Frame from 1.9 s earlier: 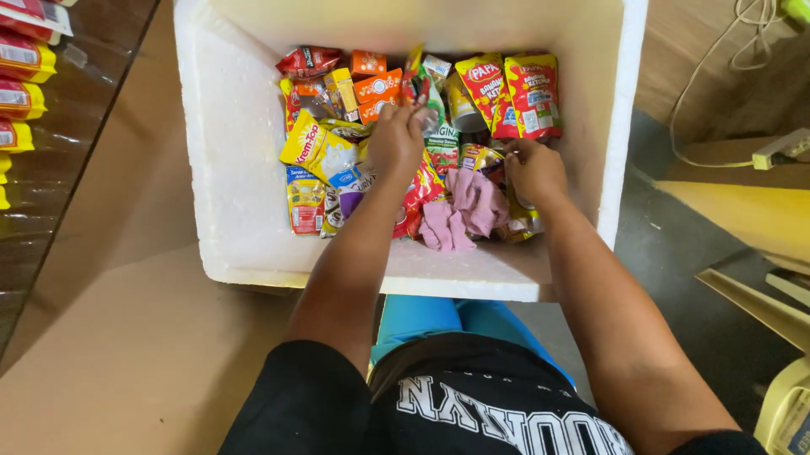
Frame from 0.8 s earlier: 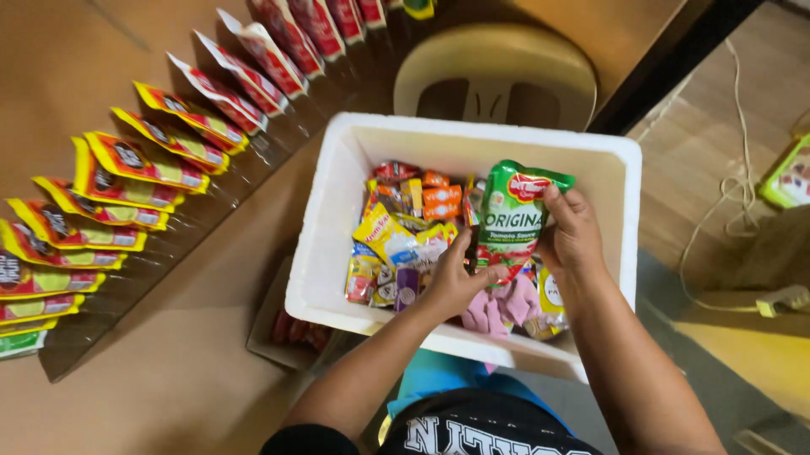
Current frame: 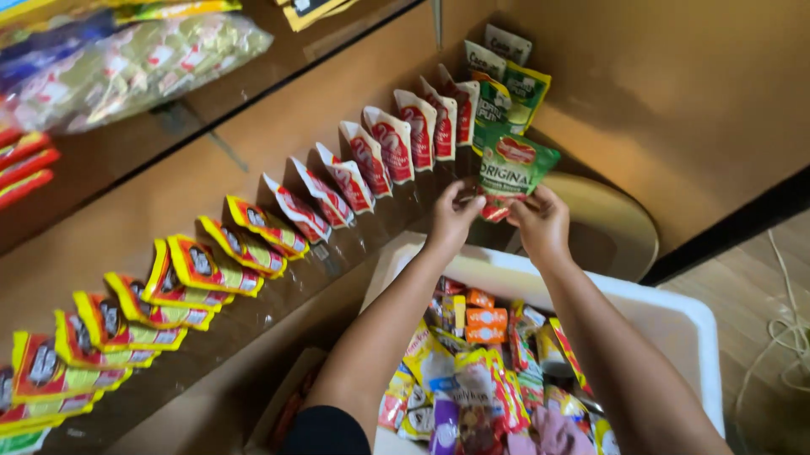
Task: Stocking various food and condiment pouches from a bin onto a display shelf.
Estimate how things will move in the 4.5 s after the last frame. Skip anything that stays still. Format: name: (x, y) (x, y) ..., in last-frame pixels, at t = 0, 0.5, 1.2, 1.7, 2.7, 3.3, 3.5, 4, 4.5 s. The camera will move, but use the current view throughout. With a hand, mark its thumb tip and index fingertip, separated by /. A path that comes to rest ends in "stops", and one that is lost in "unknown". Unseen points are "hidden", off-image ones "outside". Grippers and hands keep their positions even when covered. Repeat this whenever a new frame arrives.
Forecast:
green Del Monte tomato sauce pouch: (510, 173) (482, 122) (464, 153) stops
green Del Monte tomato sauce pouch: hidden hidden hidden (528, 367) (531, 380) (546, 366) (506, 347) (459, 260) (476, 162)
left hand: (484, 200)/(474, 184) (483, 167)/(467, 141) (480, 189)/(472, 165) (532, 360)/(517, 340) (522, 384)/(522, 384) (551, 415)/(510, 362) (504, 401)/(480, 370) (444, 306)/(433, 286) (444, 197)/(429, 178)
right hand: (508, 200)/(511, 187) (488, 155)/(492, 149) (522, 191)/(535, 175) (547, 390)/(545, 382) (566, 422)/(560, 418) (553, 354)/(548, 340) (511, 337)/(511, 320) (463, 253)/(462, 237) (455, 189)/(470, 170)

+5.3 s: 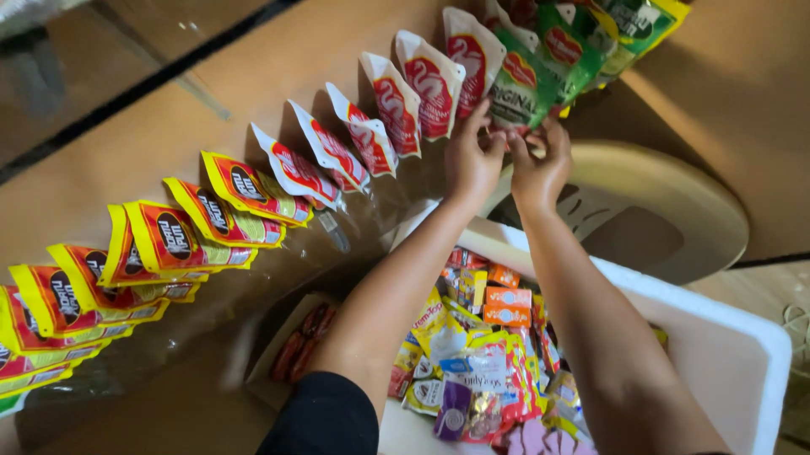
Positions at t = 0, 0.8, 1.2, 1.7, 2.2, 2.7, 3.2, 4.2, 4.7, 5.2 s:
green Del Monte tomato sauce pouch: (516, 91) hidden hidden hidden hidden hidden (538, 78) stops
yellow and blue Mang Tomas sauce pouch: hidden hidden (532, 351) (532, 351) (533, 403) (547, 363) (523, 176) hidden hidden hidden
Curly Tops chocolate bag: (471, 394) (471, 394) (471, 394) (471, 394) (471, 394) (471, 394) (471, 394) (471, 394) (471, 394) (484, 383)
red Papa banana ketchup pouch: (519, 377) (519, 377) (519, 377) (519, 377) (519, 377) (519, 377) (519, 377) (519, 377) (519, 377) (521, 354)
left hand: (502, 133)/(486, 97) (578, 368)/(578, 355) (526, 389)/(537, 383) (530, 416)/(533, 419) (549, 390)/(546, 385) (532, 306)/(522, 307) (512, 210)/(500, 182) (498, 137)/(489, 134) (503, 258)/(501, 255) (494, 356)/(490, 348)
right hand: (511, 134)/(536, 116) (591, 387)/(597, 367) (570, 439)/(566, 426) (581, 420)/(577, 402) (577, 404)/(581, 377) (564, 386)/(551, 363) (530, 203)/(533, 194) (520, 141)/(529, 141) (547, 301)/(548, 302) (526, 428)/(507, 391)

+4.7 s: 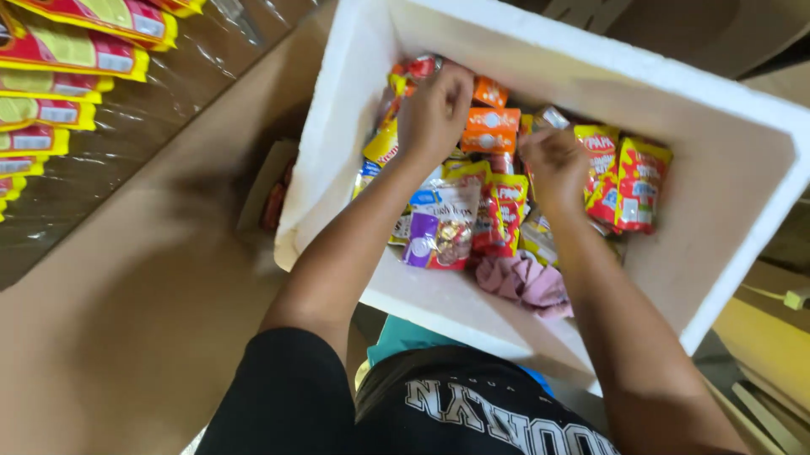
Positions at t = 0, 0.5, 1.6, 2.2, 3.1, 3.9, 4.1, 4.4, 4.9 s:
yellow and blue Mang Tomas sauce pouch: hidden hidden (469, 178) (485, 162) outside outside hidden hidden hidden
Curly Tops chocolate bag: (442, 225) (452, 240) (469, 238) stops
red Papa banana ketchup pouch: (640, 185) (640, 185) (640, 185) (640, 185) (640, 185) (640, 185) (640, 185) (640, 185) (611, 200)
red Papa banana ketchup pouch: (504, 215) (496, 207) (505, 228) (516, 240) stops
pink cloth: (524, 283) (529, 286) (542, 287) stops
left hand: (468, 88)/(466, 85) (469, 211)/(466, 203) (453, 188)/(450, 181) (424, 131)/(414, 89) outside outside outside (566, 151)/(568, 143) (568, 182)/(566, 170)
right hand: (526, 142)/(528, 143) (497, 278)/(480, 245) (520, 256)/(517, 229) (489, 209)/(478, 182) outside outside (483, 46)/(497, 48) (567, 180)/(589, 159) (582, 238)/(588, 203)

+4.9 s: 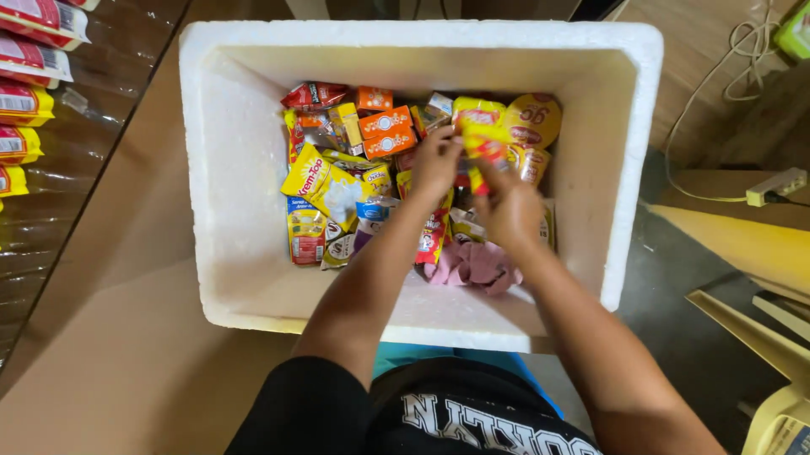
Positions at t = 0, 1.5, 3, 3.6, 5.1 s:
yellow and blue Mang Tomas sauce pouch: (305, 231) (305, 231) (305, 231) (305, 231) (310, 157)
yellow and silver patis pouch: hidden (518, 163) hidden (509, 100) (509, 100)
Curly Tops chocolate bag: (373, 221) (373, 221) (499, 152) (476, 195) hidden
red Papa banana ketchup pouch: (486, 154) (359, 128) (356, 105) stops
red Papa banana ketchup pouch: (478, 116) (407, 190) (407, 190) (407, 190) hidden
left hand: (460, 143)/(456, 131) (418, 197)/(424, 185) (391, 176)/(393, 171) (381, 265)/(375, 251) (278, 164)/(298, 165)
right hand: (477, 200)/(472, 163) (539, 163)/(550, 155) (534, 162)/(551, 139) (452, 209)/(459, 172) (356, 104)/(353, 114)

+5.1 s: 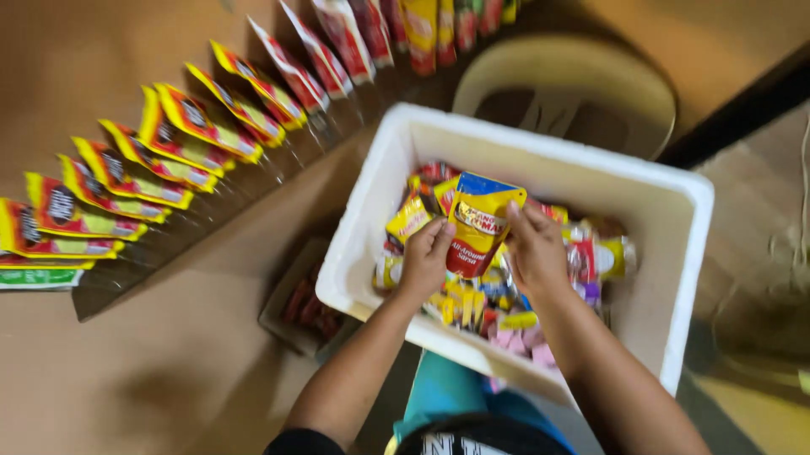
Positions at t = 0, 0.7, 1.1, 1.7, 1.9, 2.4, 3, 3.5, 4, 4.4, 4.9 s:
yellow and blue Mang Tomas sauce pouch: (480, 225) (438, 57) (430, 32) hidden hidden hidden hidden (414, 44) stops
yellow and silver patis pouch: hidden hidden hidden hidden hidden hidden hidden (468, 235) (479, 234) (469, 220) (420, 124)
yellow Krem-Top creamer sachet: (410, 220) (410, 220) (410, 220) (430, 245) (434, 251) (457, 260) (453, 268) stops
left hand: (453, 226)/(458, 232) (432, 90)/(418, 64) (424, 64)/(411, 36) (442, 206)/(435, 191) (420, 243)/(406, 211) (476, 297)/(472, 295) (443, 222)/(443, 224) (455, 239)/(454, 238) (425, 206)/(427, 204) (426, 178)/(431, 137) (402, 87)/(395, 78)
right hand: (513, 206)/(508, 212) (438, 90)/(446, 79) (432, 62)/(441, 49) (455, 212)/(459, 203) (472, 282)/(467, 253) (510, 284)/(506, 270) (497, 272)/(496, 251) (481, 231)/(475, 236) (494, 234)/(487, 234) (470, 198)/(453, 199) (417, 141)/(419, 120)

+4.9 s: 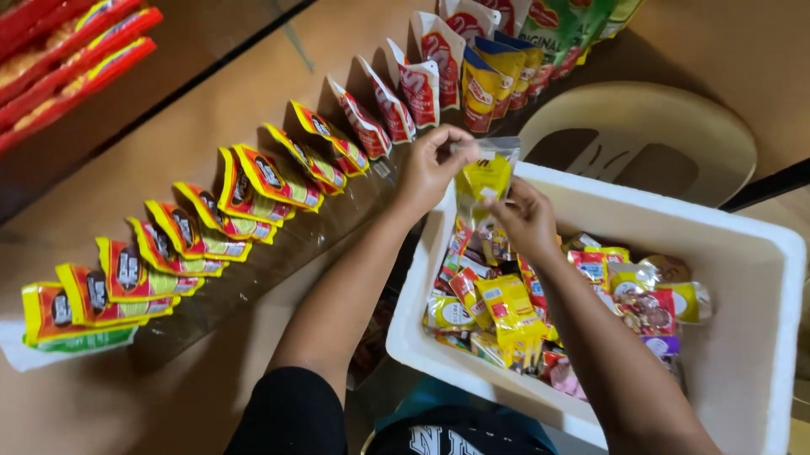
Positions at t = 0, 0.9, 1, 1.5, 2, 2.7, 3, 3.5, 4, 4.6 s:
yellow and silver patis pouch: (485, 179) (465, 100) (463, 103) (456, 112) stops
yellow and silver patis pouch: (630, 283) (630, 283) (630, 283) (630, 283) (630, 283) (637, 318) (628, 319) (565, 259) (438, 132) (441, 110)
Curly Tops chocolate bag: (645, 320) (645, 320) (645, 320) (645, 320) (645, 320) (623, 351) (598, 325) stops
left hand: (476, 154)/(469, 144) (475, 113)/(461, 108) (465, 123)/(456, 113) (456, 123)/(451, 115) (579, 268)/(581, 261) (626, 304)/(639, 277) (615, 308)/(615, 294) (587, 246)/(575, 233) (434, 162)/(424, 137) (440, 141)/(425, 118)
right hand: (487, 202)/(487, 178) (461, 135)/(465, 120) (460, 130)/(467, 105) (477, 143)/(491, 138) (595, 309)/(607, 300) (604, 384)/(596, 357) (650, 351)/(653, 332) (574, 268)/(583, 268) (450, 150)/(458, 152) (448, 138)/(459, 138)

